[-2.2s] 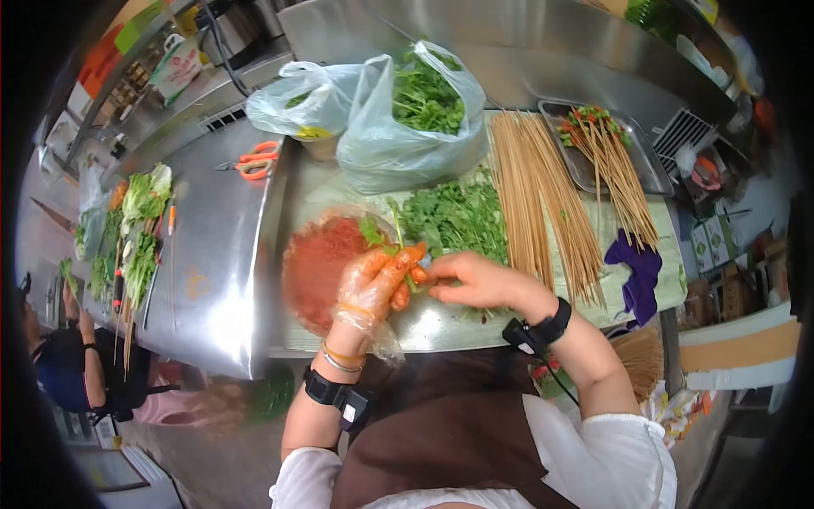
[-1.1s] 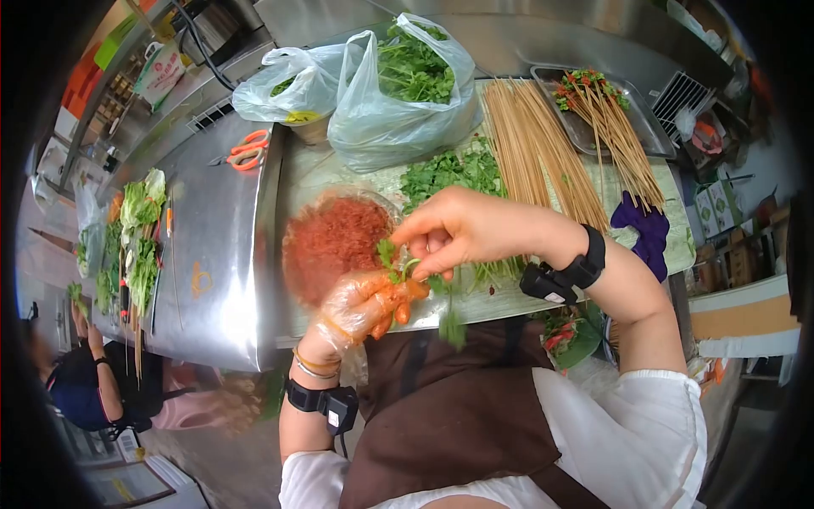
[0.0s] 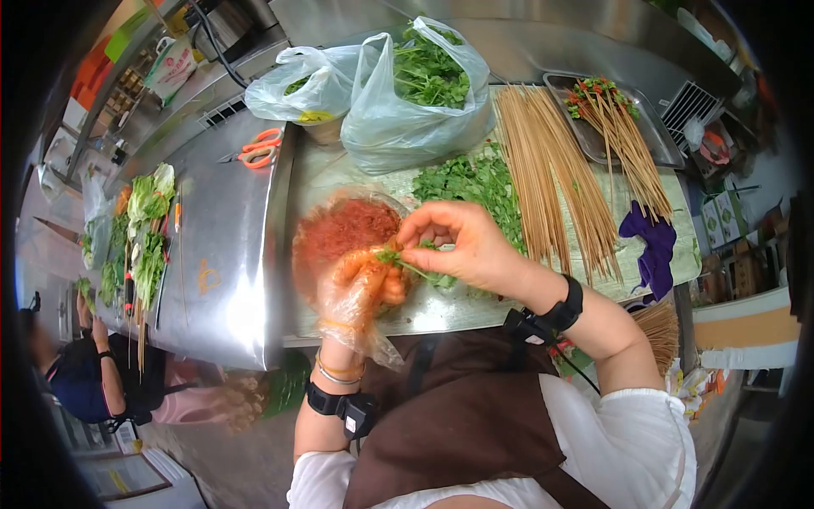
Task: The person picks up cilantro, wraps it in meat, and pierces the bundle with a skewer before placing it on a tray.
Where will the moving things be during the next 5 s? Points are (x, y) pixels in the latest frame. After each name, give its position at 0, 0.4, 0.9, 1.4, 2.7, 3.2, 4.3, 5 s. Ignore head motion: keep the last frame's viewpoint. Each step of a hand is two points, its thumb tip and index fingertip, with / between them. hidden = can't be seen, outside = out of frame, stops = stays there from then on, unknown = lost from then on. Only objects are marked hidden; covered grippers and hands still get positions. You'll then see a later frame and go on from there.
cilantro sprig: (404, 261) (409, 276) (395, 261) (433, 255) (447, 279) (449, 277) (356, 285) (269, 274)
slice of red marinated meat: hidden hidden hidden hidden hidden (334, 268) (352, 295) (273, 290)
left hand: (375, 260)/(384, 251) (371, 267)/(369, 266) (366, 268)/(367, 262) (288, 284)/(285, 270) (360, 286)/(358, 274) (323, 264)/(326, 260) (328, 270)/(343, 263) (251, 296)/(259, 265)
right hand: (409, 256)/(407, 242) (418, 247)/(408, 225) (400, 265)/(388, 243) (453, 251)/(453, 243) (462, 279)/(462, 271) (463, 276)/(463, 266) (371, 279)/(372, 270) (477, 243)/(476, 240)

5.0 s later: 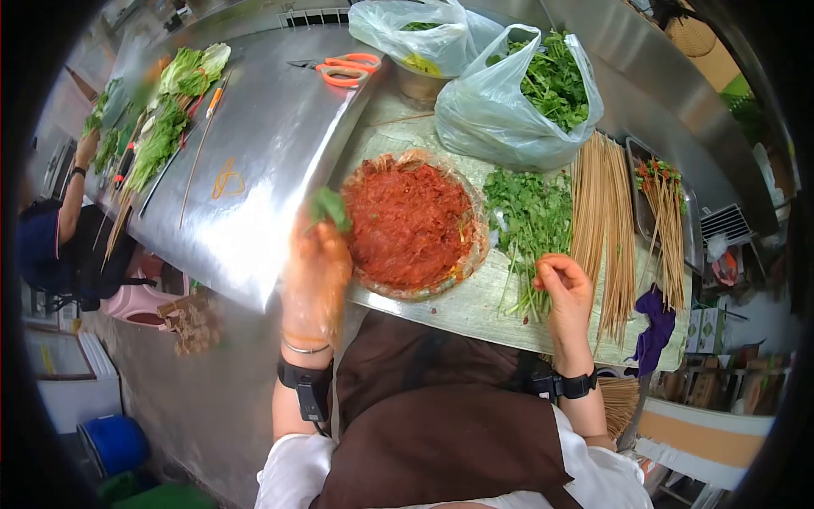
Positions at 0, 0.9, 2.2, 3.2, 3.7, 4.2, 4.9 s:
cilantro sprig: (329, 209) (358, 236) (324, 202) (391, 211) (444, 255) (452, 243) (429, 221)
slice of red marinated meat: (326, 230) (338, 232) hidden (371, 229) (418, 252) (433, 253) (411, 239)
pair of bamboo skewers: hidden hidden (633, 224) (562, 263) (562, 236) (589, 235) (560, 273)
left hand: (300, 228)/(315, 193) (326, 245)/(330, 216) (299, 212)/(313, 192) (354, 225)/(357, 207) (409, 260)/(416, 248) (419, 258)/(423, 241) (396, 239)/(395, 222)
right hand: (545, 267)/(543, 263) (554, 268)/(552, 266) (634, 220)/(628, 223) (578, 245)/(549, 244) (569, 213)/(546, 220) (573, 219)/(552, 225) (564, 260)/(533, 254)

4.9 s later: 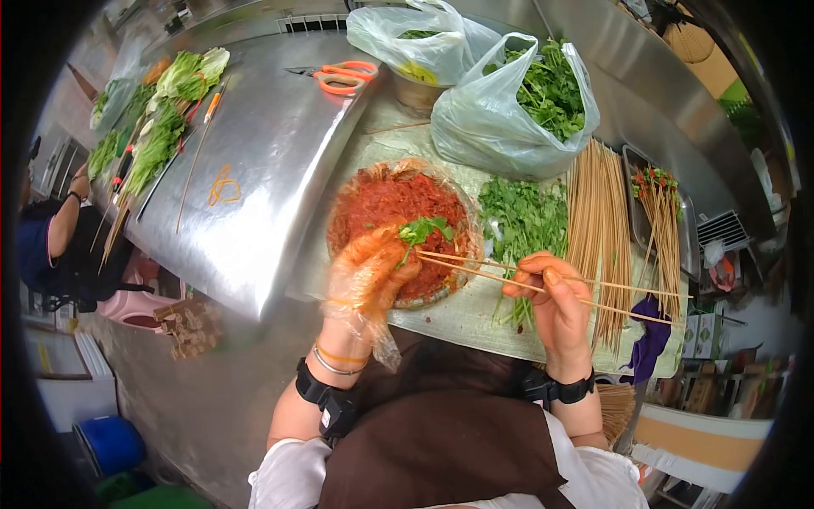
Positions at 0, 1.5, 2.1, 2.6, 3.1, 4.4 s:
cilantro sprig: (422, 232) (443, 225) (419, 214) (421, 207) (401, 197) (402, 194)
slice of red marinated meat: (404, 249) (423, 240) (414, 234) (405, 228) (387, 221) (389, 218)
pair of bamboo skewers: (553, 284) (535, 382) (599, 296) (541, 309) (504, 320) (520, 307)
left hand: (390, 250)/(389, 232) (416, 253)/(409, 237) (415, 238)/(411, 210) (405, 240)/(396, 210) (372, 231)/(364, 205) (361, 230)/(368, 210)
right hand: (557, 271)/(526, 266) (470, 307)/(459, 289) (621, 300)/(604, 292) (545, 310)/(526, 302) (517, 333)/(502, 325) (551, 329)/(531, 317)

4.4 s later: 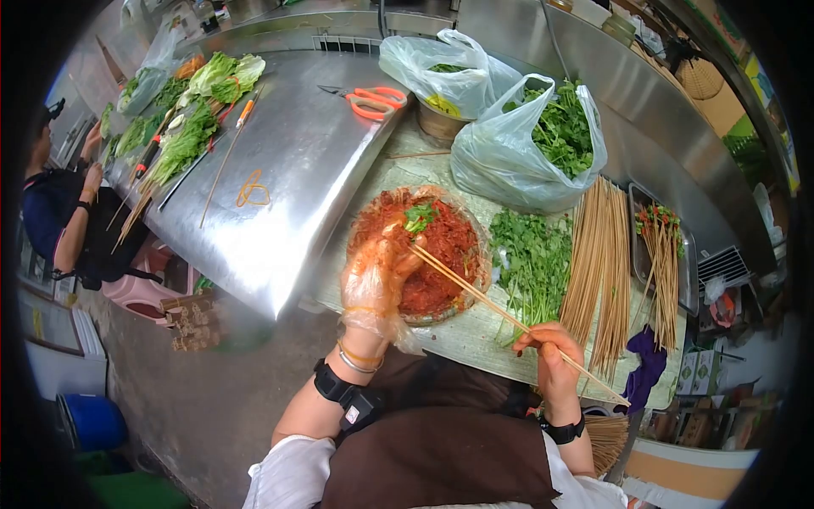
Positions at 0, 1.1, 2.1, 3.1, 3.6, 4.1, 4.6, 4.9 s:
cilantro sprig: (418, 218) (409, 219) (686, 215) hidden hidden hidden hidden hidden
slice of red marinated meat: (404, 239) (399, 239) (683, 205) hidden hidden hidden hidden hidden
pair of bamboo skewers: (521, 327) (517, 333) (689, 295) hidden hidden hidden hidden hidden
left hand: (385, 245)/(392, 229) (386, 245)/(389, 229) (348, 219)/(370, 188) (398, 185)/(411, 169) (409, 192)/(426, 159) (396, 203)/(439, 179) (374, 229)/(367, 204) (396, 230)/(386, 205)
right hand: (549, 347)/(532, 337) (534, 349)/(521, 339) (698, 288)/(695, 271) (423, 322)/(443, 300) (414, 347)/(447, 323) (424, 364)/(427, 358) (478, 343)/(489, 339) (577, 287)/(578, 284)

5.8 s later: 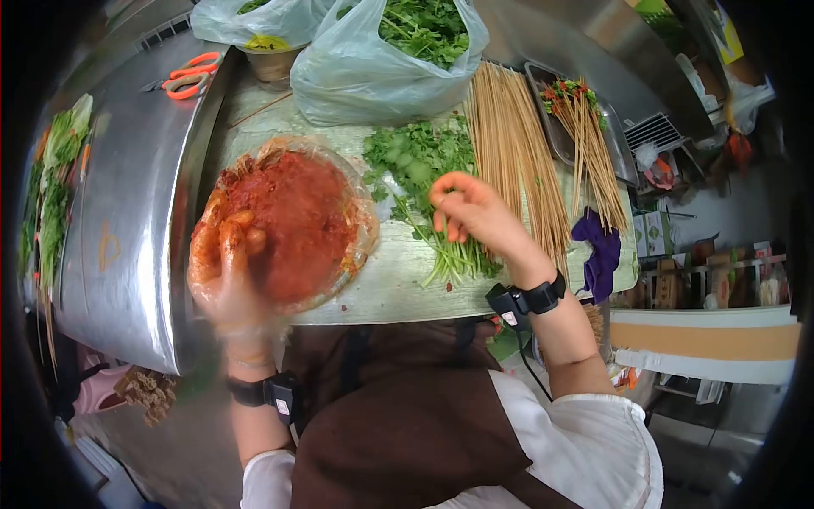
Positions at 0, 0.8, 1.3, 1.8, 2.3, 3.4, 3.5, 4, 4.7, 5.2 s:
cilantro sprig: hidden (467, 164) (439, 174) (470, 194) (413, 241) (385, 250) (389, 263) (396, 268) stops
left hand: (232, 229)/(221, 202) (222, 233)/(213, 213) (226, 231)/(218, 207) (246, 226)/(240, 208) (411, 266)/(404, 256) (366, 266)/(363, 258) (374, 283)/(373, 273) (251, 258)/(249, 246) (261, 213)/(250, 215) (252, 214)/(255, 214)
right hand: (439, 195)/(435, 196) (459, 185)/(452, 183) (456, 185)/(443, 179) (470, 205)/(459, 194) (423, 245)/(411, 230) (391, 256)/(385, 240) (394, 265)/(391, 254) (408, 270)/(408, 261) stops

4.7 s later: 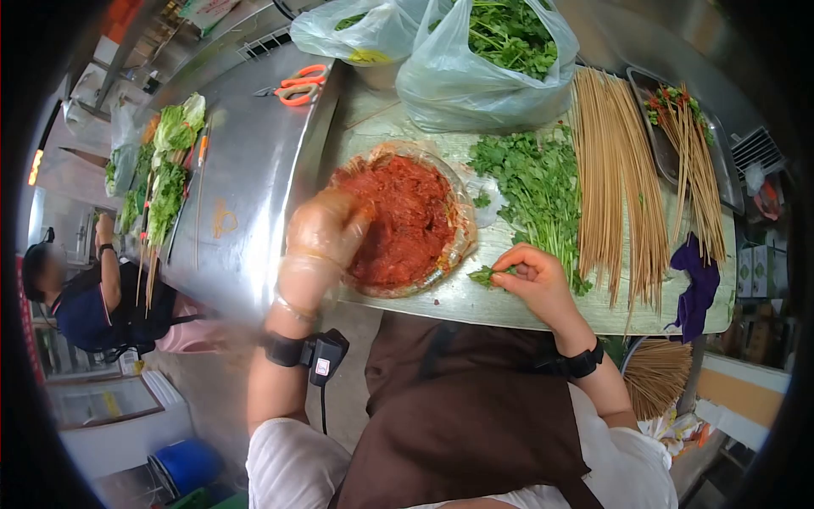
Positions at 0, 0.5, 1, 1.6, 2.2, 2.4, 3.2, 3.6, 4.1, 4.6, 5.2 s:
cilantro sprig: (486, 276) (486, 275) (485, 275) (484, 280) (407, 285) (417, 269) (402, 226) (402, 224) (375, 218) (377, 210) (401, 228)
slice of red marinated meat: hidden hidden hidden (352, 194) (395, 273) (414, 276) (393, 251) (393, 248) hidden hidden (388, 255)
left hand: (365, 210)/(356, 210) (356, 210)/(359, 209) (370, 224)/(362, 212) (348, 201)/(356, 196) (373, 248)/(395, 238) (405, 271)/(409, 252) (380, 244)/(378, 230) (379, 241)/(374, 230) (348, 251)/(357, 222) (364, 233)/(358, 212) (384, 244)/(377, 233)
right hand: (497, 278)/(498, 270) (497, 279)/(498, 271) (497, 278)/(498, 270) (495, 281)/(496, 273) (436, 283)/(437, 270) (425, 270)/(429, 258) (615, 171)/(622, 179) (611, 171)/(625, 187) (723, 288)/(730, 289) (696, 318)/(706, 302) (615, 185)/(628, 191)

